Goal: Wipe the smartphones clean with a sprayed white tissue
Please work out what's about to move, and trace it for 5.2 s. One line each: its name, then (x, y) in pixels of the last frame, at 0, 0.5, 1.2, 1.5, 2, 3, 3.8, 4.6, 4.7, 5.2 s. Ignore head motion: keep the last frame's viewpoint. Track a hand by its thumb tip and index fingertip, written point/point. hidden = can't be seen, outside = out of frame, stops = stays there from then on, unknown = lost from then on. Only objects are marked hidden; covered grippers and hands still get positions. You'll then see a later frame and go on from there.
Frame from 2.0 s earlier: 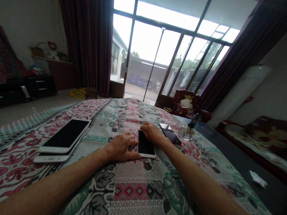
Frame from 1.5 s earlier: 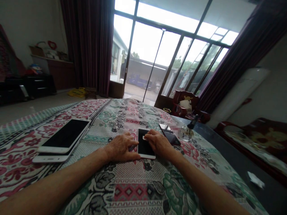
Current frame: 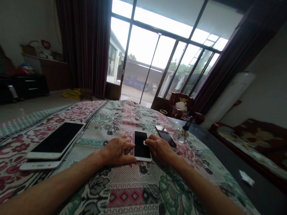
small white tissue: (145, 143) (145, 143) (145, 143) (142, 142) (144, 140) (135, 146) (144, 149) (142, 148) stops
right hand: (149, 143)/(145, 146) (146, 132)/(145, 136) (151, 146)/(144, 144) (150, 146)/(142, 145) (150, 143)/(142, 142) (141, 148)/(136, 149) (152, 151)/(143, 152) (150, 141)/(142, 139) (149, 141)/(142, 140) (145, 150)/(141, 153)

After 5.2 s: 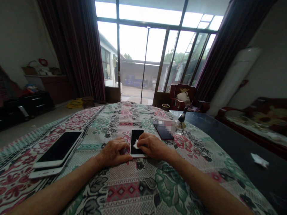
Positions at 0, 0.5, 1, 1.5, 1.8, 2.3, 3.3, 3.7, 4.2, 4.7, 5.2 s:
small white tissue: (136, 145) (142, 136) (140, 139) (139, 138) (132, 150) (133, 131) (132, 140) (135, 130) (138, 135) (140, 143) (139, 147)
left hand: (132, 157)/(129, 152) (132, 157)/(131, 151) (132, 157)/(131, 151) (132, 157)/(130, 148) (132, 157)/(131, 146) (132, 157)/(130, 150) (132, 157)/(131, 149) (133, 157)/(131, 150) (132, 156)/(132, 147) stops
right hand: (140, 146)/(137, 150) (145, 138)/(141, 140) (144, 141)/(140, 145) (143, 141)/(139, 145) (139, 151)/(136, 156) (136, 135)/(133, 138) (137, 141)/(135, 145) (137, 129)/(136, 133) (141, 135)/(139, 139) (143, 144)/(140, 147) (144, 149)/(139, 152)

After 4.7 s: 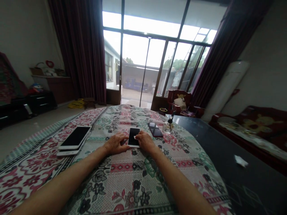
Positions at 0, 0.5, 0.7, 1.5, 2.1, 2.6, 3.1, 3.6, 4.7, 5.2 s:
small white tissue: (135, 137) (135, 141) (135, 141) (135, 143) (131, 129) (130, 131) (130, 141) (130, 143) (130, 141) (134, 130)
right hand: (138, 138)/(135, 141) (138, 142)/(135, 144) (138, 142)/(135, 145) (137, 145)/(134, 148) (133, 128)/(132, 131) (132, 131)/(131, 135) (132, 143)/(131, 146) (134, 146)/(131, 149) (134, 143)/(131, 146) (137, 130)/(135, 133)

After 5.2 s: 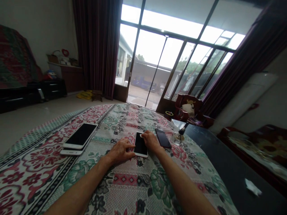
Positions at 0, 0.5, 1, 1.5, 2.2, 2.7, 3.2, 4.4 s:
small white tissue: (141, 136) (142, 139) (140, 149) (138, 133) (136, 147) (137, 135) (137, 142) (139, 145)
right hand: (144, 136)/(141, 138) (144, 141)/(141, 142) (143, 152)/(139, 153) (140, 133)/(138, 136) (139, 149)/(136, 151) (140, 134)/(137, 137) (141, 145)/(138, 146) (143, 148)/(140, 149)

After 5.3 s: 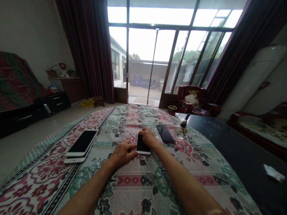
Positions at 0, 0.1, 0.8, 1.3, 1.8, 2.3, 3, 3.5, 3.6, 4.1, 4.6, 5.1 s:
small white tissue: (139, 134) (139, 133) (139, 146) (141, 132) (139, 145) (143, 140) (146, 141) (145, 142) (144, 137) (141, 141) (138, 145) (138, 149)
right hand: (144, 135)/(139, 136) (143, 138)/(138, 137) (145, 149)/(138, 147) (144, 132)/(139, 133) (145, 149)/(138, 148) (148, 143)/(142, 142) (151, 144)/(144, 143) (149, 145)/(143, 145) (149, 139)/(143, 139) (144, 134)/(138, 134) (142, 148)/(137, 147) (141, 153)/(137, 151)

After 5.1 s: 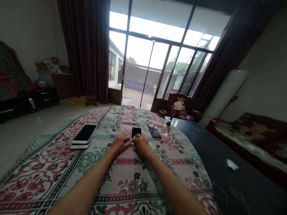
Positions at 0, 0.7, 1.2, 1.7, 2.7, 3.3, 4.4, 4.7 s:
small white tissue: (132, 140) (132, 141) (132, 140) (133, 140) (132, 137) (129, 134) (130, 126) hidden
left hand: (131, 143)/(130, 141) (131, 144)/(131, 140) (131, 143)/(131, 140) (131, 144)/(131, 141) (129, 140)/(130, 141) (128, 138)/(129, 133) (128, 138)/(129, 135) (128, 138)/(129, 136)
right hand: (134, 143)/(131, 142) (134, 144)/(132, 143) (133, 143)/(131, 142) (134, 143)/(131, 143) (133, 139)/(130, 139) (131, 136)/(129, 137) (132, 126)/(130, 127) (131, 129)/(128, 129)

